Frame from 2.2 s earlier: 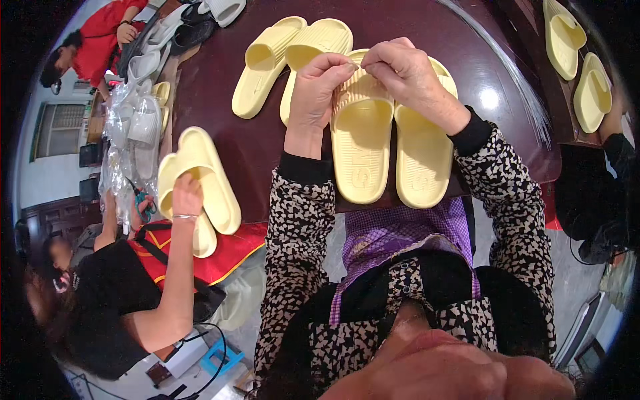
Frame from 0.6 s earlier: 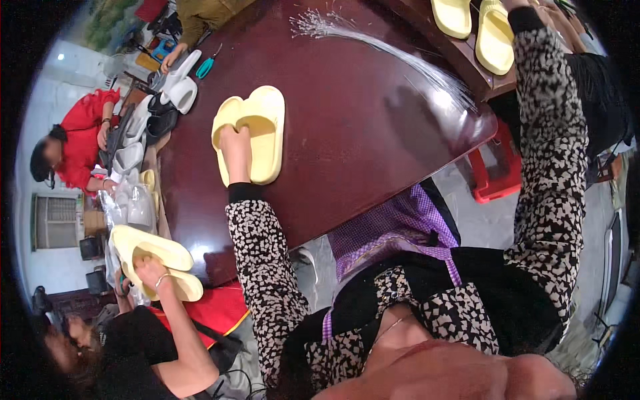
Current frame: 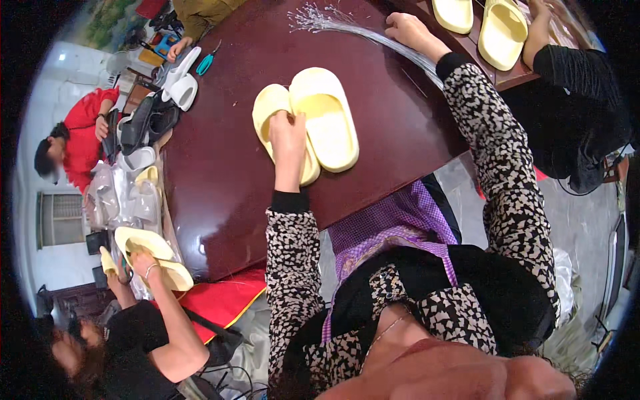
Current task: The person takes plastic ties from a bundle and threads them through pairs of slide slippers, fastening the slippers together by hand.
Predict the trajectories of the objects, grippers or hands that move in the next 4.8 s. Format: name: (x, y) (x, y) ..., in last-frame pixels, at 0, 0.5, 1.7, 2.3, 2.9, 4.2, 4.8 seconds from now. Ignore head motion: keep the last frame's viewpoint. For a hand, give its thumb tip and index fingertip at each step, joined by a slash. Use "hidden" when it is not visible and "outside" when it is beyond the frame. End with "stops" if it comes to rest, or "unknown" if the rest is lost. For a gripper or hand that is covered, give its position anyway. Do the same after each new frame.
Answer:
pair of yellow slippers: (310, 122) (307, 118) (307, 118) (307, 118) (307, 118) (306, 84) outside
thin clear plastic tie: hidden hidden hidden (374, 17) (258, 26) (261, 180) (271, 170)
left hand: (300, 116)/(291, 121) (290, 135)/(280, 128) (294, 119)/(291, 111) (361, 11)/(363, 14) (279, 21)/(279, 20) (236, 143)/(240, 144) (245, 134)/(249, 134)
right hand: (385, 26)/(388, 21) (384, 30)/(388, 29) (388, 17)/(392, 16) (384, 18)/(384, 18) (390, 33)/(392, 31) (306, 87)/(309, 82) outside

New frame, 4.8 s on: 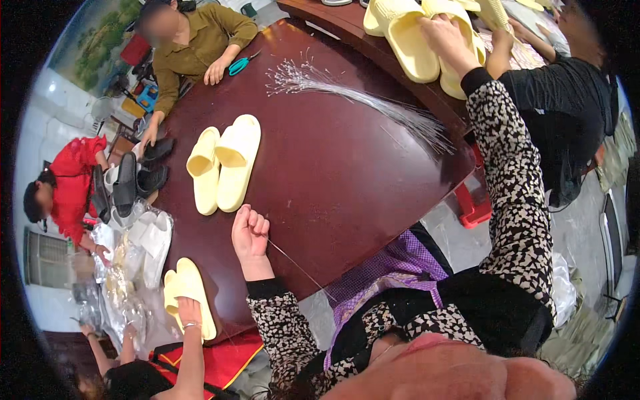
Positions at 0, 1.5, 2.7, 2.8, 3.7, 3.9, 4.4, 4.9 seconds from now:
pair of yellow slippers: (225, 163) (218, 200) (282, 166) (290, 158) (416, 34) (411, 42) (402, 78) (410, 88)
thin clear plastic tie: (272, 243) (259, 260) (258, 245) (262, 241) (261, 240) (260, 243) (262, 264) (267, 267)
left hand: (243, 207)/(248, 207) (233, 240)/(235, 239) (232, 218)/(236, 216) (237, 213)/(242, 212) (236, 216)/(241, 215) (235, 217)/(240, 216) (242, 247)/(245, 246) (247, 243)/(249, 242)
right hand: (426, 30)/(421, 21) (216, 179)/(200, 183) (288, 167)/(282, 165) (293, 160)/(290, 158) (423, 35)/(417, 25) (419, 50)/(410, 41) (422, 78)/(413, 68) (434, 81)/(432, 74)

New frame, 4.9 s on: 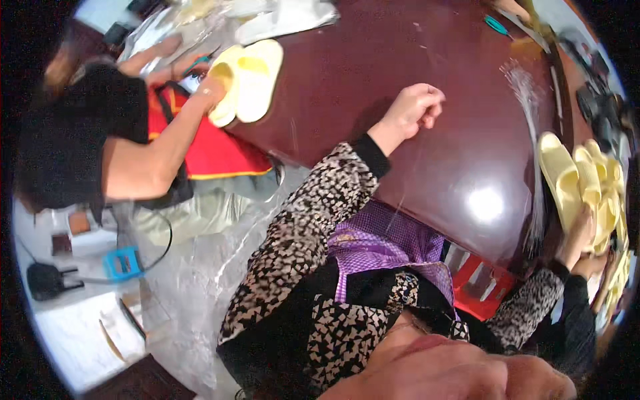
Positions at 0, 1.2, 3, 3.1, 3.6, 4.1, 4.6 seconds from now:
pair of yellow slippers: (572, 188) (595, 179) (590, 175) stops
thin clear plastic tie: (420, 130) (432, 124) (439, 153) (440, 153) (438, 162) (443, 161) (447, 164)
left hand: (439, 98)/(439, 100) (444, 84)/(448, 88) (434, 118)/(437, 123) (434, 118)/(437, 123) stops
right hand: (582, 206)/(584, 202) (596, 179)/(601, 180) (445, 181)/(437, 171) (445, 181)/(438, 171) (443, 189)/(442, 180) (454, 172)/(448, 163) (459, 165)/(453, 154)

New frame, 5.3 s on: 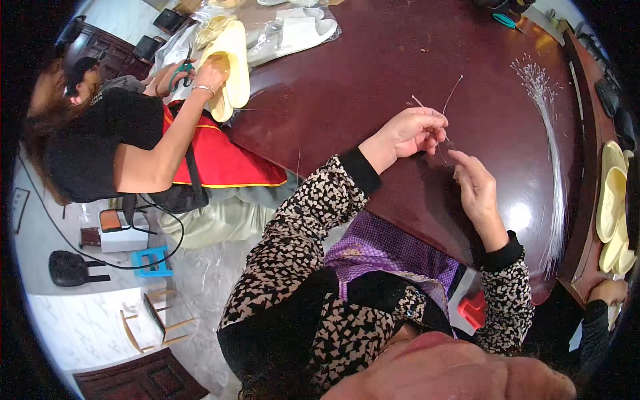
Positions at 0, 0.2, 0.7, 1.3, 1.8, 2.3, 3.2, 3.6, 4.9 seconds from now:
thin clear plastic tie: (448, 166) (449, 165) (461, 145) (467, 146) (476, 142) (476, 149) (487, 160) (485, 154) (556, 119)
left hand: (440, 119)/(444, 125) (442, 119)/(445, 123) (444, 107)/(448, 111) (446, 100)/(449, 104) (453, 99)/(453, 110) (456, 99)/(453, 116) (415, 145)/(417, 138) (403, 136)/(403, 131) (519, 113)/(517, 103)
right hand: (460, 166)/(452, 153) (459, 167)/(451, 155) (485, 145)/(474, 135) (500, 137)/(487, 127) (508, 132)/(496, 123) (510, 133)/(497, 125) (498, 139)/(484, 130) (509, 134)/(496, 125) (570, 126)/(558, 110)

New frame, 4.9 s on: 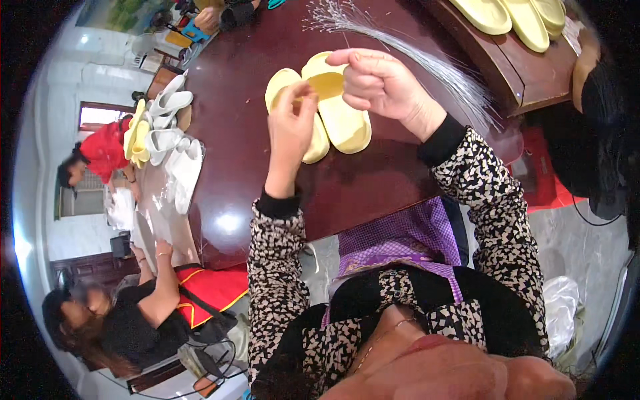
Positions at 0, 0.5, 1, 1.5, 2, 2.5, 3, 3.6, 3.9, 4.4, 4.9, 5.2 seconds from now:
pair of yellow slippers: (322, 107) (322, 107) (322, 107) (322, 107) (322, 107) (322, 107) (322, 107) (318, 113) (317, 116) (318, 121) (344, 164) (344, 164)
thin clear plastic tie: (335, 72) (356, 83) (331, 105) (340, 115) (321, 168) (319, 146) (303, 103) (308, 83) (291, 81) (262, 89) (251, 95) (251, 120)
left hand: (322, 97)/(316, 89) (350, 129)/(356, 123) (330, 126)/(325, 116) (328, 134)/(327, 130) (312, 173)/(309, 172) (313, 152)/(310, 151) (295, 115)/(293, 119) (289, 122)/(287, 126) (280, 128)/(280, 128) (282, 134)/(281, 133) (261, 133)/(255, 127) (253, 131)/(252, 123)
right hand: (355, 53)/(327, 62) (366, 36)/(340, 39) (339, 73)/(318, 84) (333, 81)/(318, 92) (333, 137)/(326, 146) (333, 114)/(329, 121) (311, 89)/(321, 90) (316, 54)/(332, 57) (306, 62)/(318, 58) (260, 81)/(263, 79) (262, 90)/(261, 92) (255, 120)/(256, 121)

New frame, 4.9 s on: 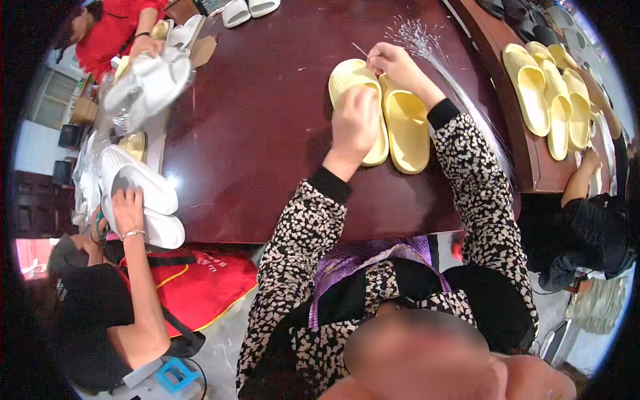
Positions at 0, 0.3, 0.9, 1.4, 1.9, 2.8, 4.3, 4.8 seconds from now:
thin clear plastic tie: (370, 60) (368, 83) (395, 88) (395, 95) (395, 91) (409, 89) stops
left hand: (372, 101)/(370, 93) (365, 95)/(364, 86) (384, 89)/(386, 92) (386, 91)/(387, 94) (386, 86)/(386, 89) (402, 91)/(403, 90) (402, 89)/(402, 89) (387, 83)/(389, 84)
right hand: (370, 60)/(368, 62) (374, 86)/(373, 88) (404, 96)/(402, 99) (406, 103)/(403, 105) (406, 99)/(402, 100) (422, 98)/(418, 98) (419, 97)/(415, 97) (442, 105)/(440, 95)

